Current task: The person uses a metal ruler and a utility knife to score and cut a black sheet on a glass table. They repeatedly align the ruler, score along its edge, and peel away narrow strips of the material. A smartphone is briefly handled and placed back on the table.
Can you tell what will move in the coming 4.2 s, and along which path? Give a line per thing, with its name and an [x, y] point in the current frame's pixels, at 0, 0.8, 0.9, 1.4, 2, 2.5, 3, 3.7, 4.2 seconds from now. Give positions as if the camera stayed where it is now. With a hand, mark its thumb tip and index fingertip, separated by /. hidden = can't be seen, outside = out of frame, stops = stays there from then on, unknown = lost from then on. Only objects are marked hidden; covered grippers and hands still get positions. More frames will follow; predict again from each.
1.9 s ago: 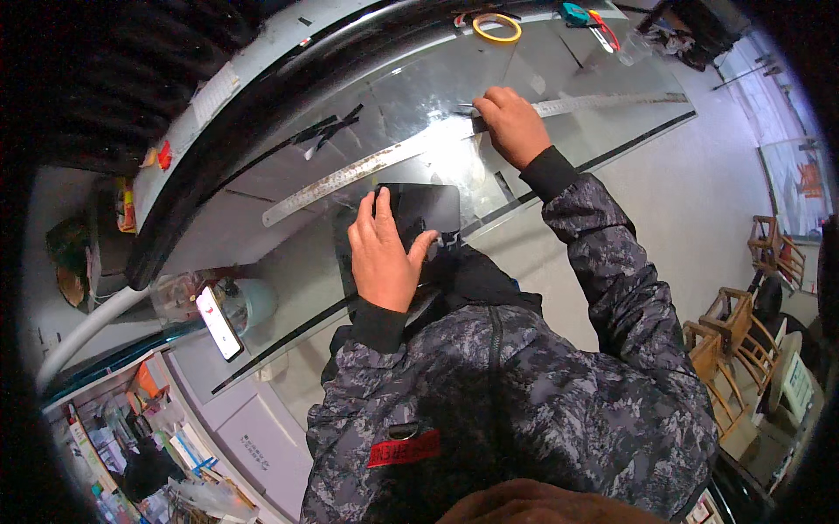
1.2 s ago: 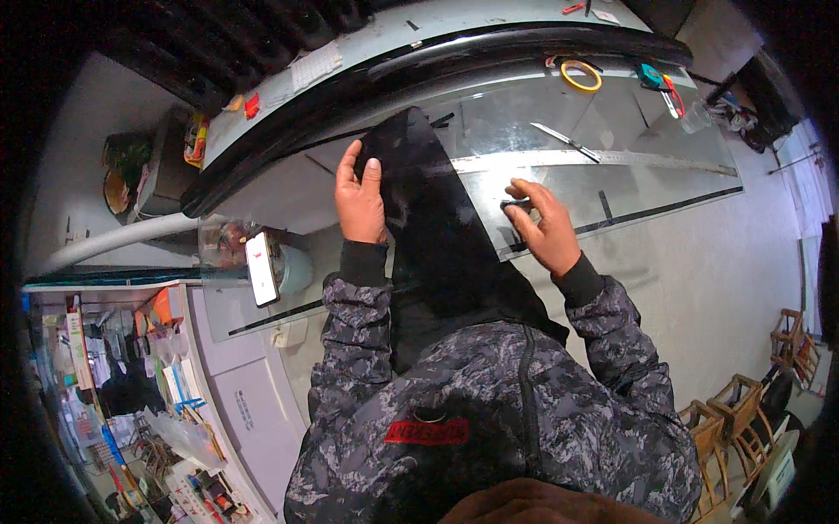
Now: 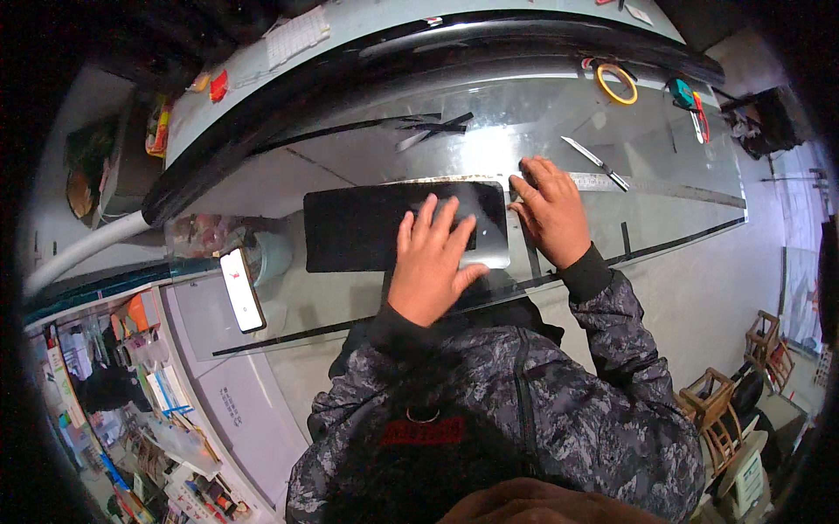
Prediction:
black film sheet: [397, 227] [403, 240] [403, 240] [403, 240] [403, 240] [414, 246] [474, 262] [485, 266] [472, 268]
long metal ruler: [577, 181] [577, 181] [577, 181] [577, 181] [577, 181] [577, 181] [551, 173] [551, 191] [549, 191]
left hand: [477, 265]/[466, 219] [460, 256]/[443, 224] [454, 249]/[443, 223] [453, 249]/[443, 230] [447, 256]/[442, 238] [483, 269]/[482, 242] [493, 284]/[484, 246] [487, 289]/[490, 255] [481, 299]/[473, 245]
right hand: [514, 204]/[514, 176] [535, 202]/[537, 184] [573, 185]/[579, 166] [582, 168]/[590, 161] [591, 170]/[597, 169] [600, 168]/[605, 162] [581, 164]/[583, 147] [548, 199]/[543, 187] [546, 202]/[542, 190]

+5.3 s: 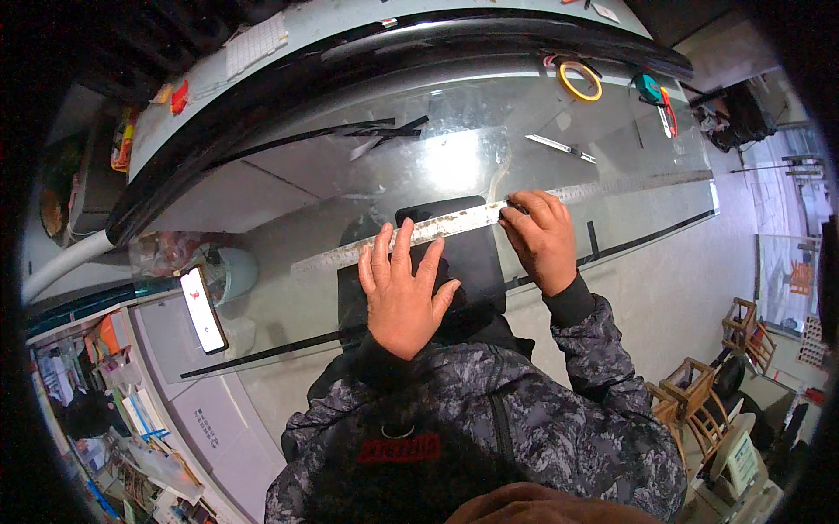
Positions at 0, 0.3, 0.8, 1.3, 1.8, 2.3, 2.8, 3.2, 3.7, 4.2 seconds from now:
slim silver utility knife: [562, 148] [562, 148] [562, 148] [562, 148] [557, 146] [557, 146] [519, 165] [502, 178] [507, 187] [507, 189]
right hand: [507, 226]/[507, 211] [506, 224]/[509, 209] [507, 222]/[510, 208] [536, 195]/[539, 174] [560, 155]/[555, 137] [560, 158]/[554, 139] [519, 180]/[514, 158] [511, 196]/[494, 170] [516, 202]/[508, 179] [517, 205]/[509, 180]

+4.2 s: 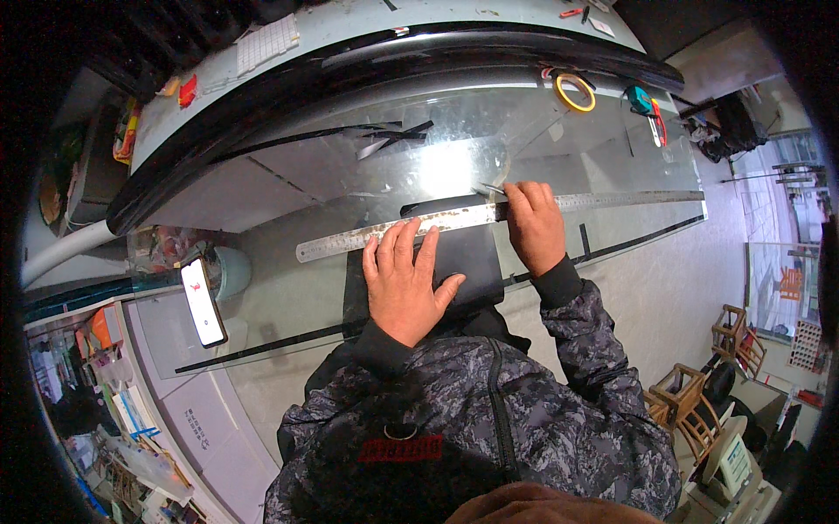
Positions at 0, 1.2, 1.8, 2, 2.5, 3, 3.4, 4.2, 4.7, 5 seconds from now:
slim silver utility knife: [505, 193] [445, 213] [440, 211] [439, 210] [448, 207] [451, 207] [450, 206] [454, 209] [461, 208] [468, 207]
left hand: [457, 278]/[432, 230] [460, 280]/[433, 232] [462, 279]/[432, 231] [461, 281]/[432, 236] [473, 282]/[442, 232] [475, 282]/[444, 232] [474, 281]/[443, 231] [461, 283]/[435, 234] stops
right hand: [513, 208]/[507, 184] [451, 224]/[446, 213] [447, 223]/[447, 215] [450, 225]/[452, 216] [463, 218]/[453, 208] [467, 214]/[456, 205] [467, 215]/[456, 204] [466, 223]/[467, 216] [471, 223]/[473, 216] [480, 220]/[479, 211]

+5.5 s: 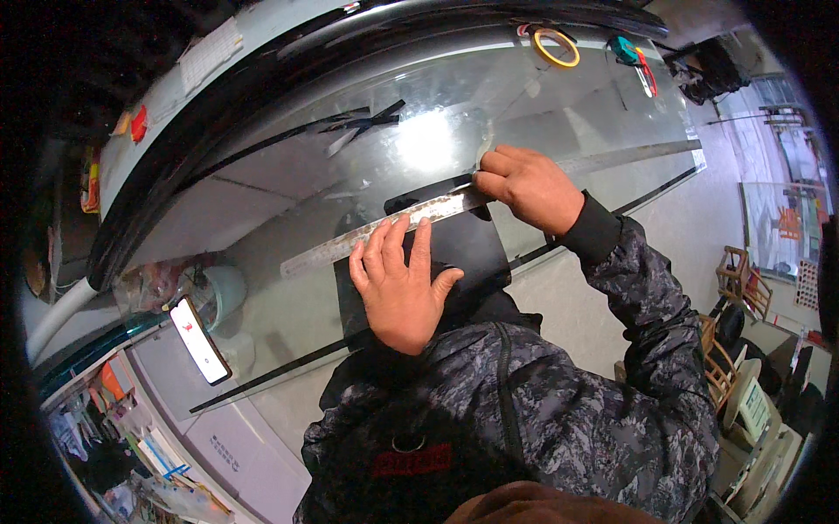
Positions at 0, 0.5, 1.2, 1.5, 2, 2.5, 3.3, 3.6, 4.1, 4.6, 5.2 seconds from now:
black film sheet: [435, 259] [435, 259] [435, 259] [438, 261] [424, 268] [403, 282] [301, 248] stops
long metal ruler: [481, 193] [481, 193] [481, 193] [481, 193] [491, 186] [495, 176] [498, 159] [482, 161] stops
slim silver utility knife: [480, 182] [500, 177] [523, 155] [527, 134] [527, 134] [527, 134] [527, 134] [527, 134] [510, 136] [503, 193] [493, 202]
short black film strip: hidden hidden hidden hidden [426, 173] [452, 152] [460, 161] [448, 200] [454, 218] [457, 233] [463, 246]
left hand: [457, 272]/[425, 224] [450, 271]/[422, 222] [450, 268]/[418, 219] [445, 267]/[428, 230] [427, 291]/[416, 245] [393, 293]/[388, 248] [289, 237]/[260, 217] [457, 258]/[451, 219] [480, 286]/[472, 250] [480, 274]/[465, 227] [472, 277]/[462, 237]
right hand: [492, 191]/[491, 183] [517, 183]/[507, 174] [533, 167]/[525, 155] [483, 180]/[466, 153] [456, 214]/[449, 171] [460, 205]/[459, 158] [461, 222]/[463, 179] [483, 207]/[480, 173] [514, 144]/[504, 127] [505, 199]/[495, 182] [511, 206]/[492, 197]

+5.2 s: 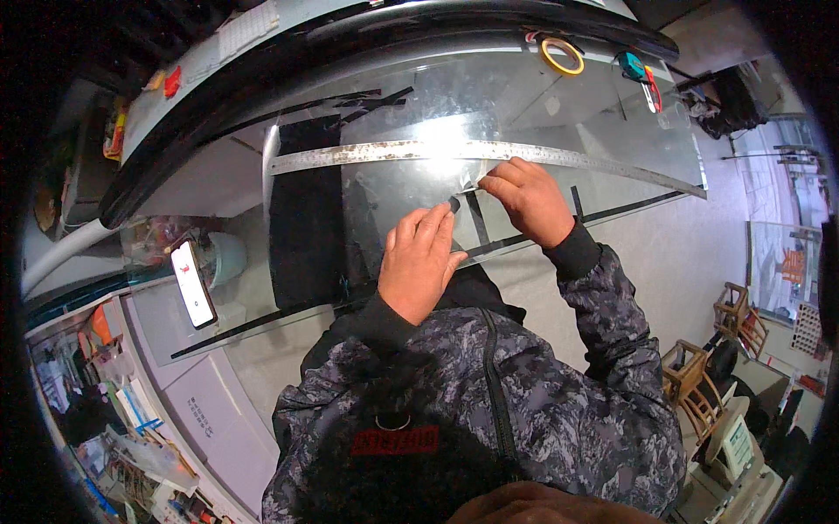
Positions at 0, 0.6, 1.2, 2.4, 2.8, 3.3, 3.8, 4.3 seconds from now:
right hand: [502, 195]/[484, 183] [499, 196]/[484, 189] [500, 193]/[482, 186] [495, 198]/[488, 191] [495, 201]/[492, 195] [499, 209]/[489, 199] [492, 215]/[493, 209] [495, 221]/[488, 209]

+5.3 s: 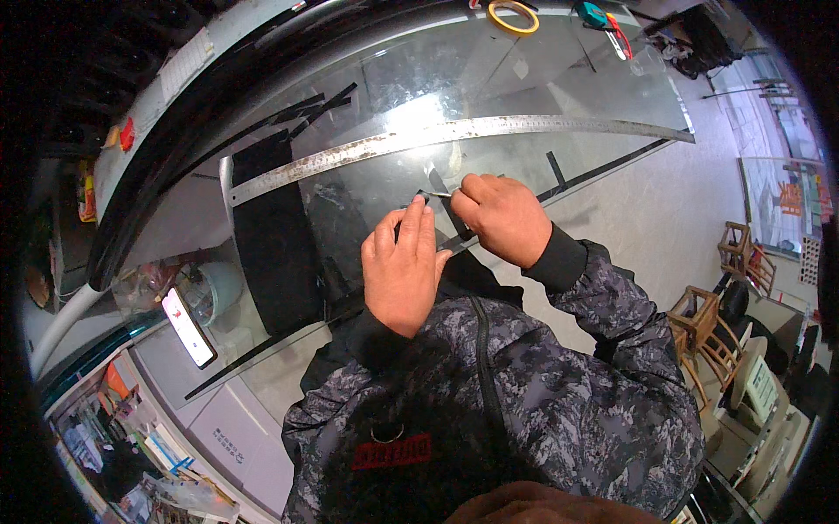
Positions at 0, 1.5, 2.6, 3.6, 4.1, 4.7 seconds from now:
short black film strip: [427, 219] [430, 218] [428, 219] [433, 223] [440, 225] [442, 227]
left hand: [441, 256]/[427, 210] [443, 259]/[444, 223] [432, 231]/[421, 214] [436, 233]/[424, 213] [434, 237]/[426, 227] [434, 238]/[428, 224]
right hand: [470, 216]/[465, 206] [446, 196]/[442, 175] [449, 217]/[447, 189] [449, 223]/[453, 205] [456, 232]/[454, 208] [465, 230]/[462, 213]

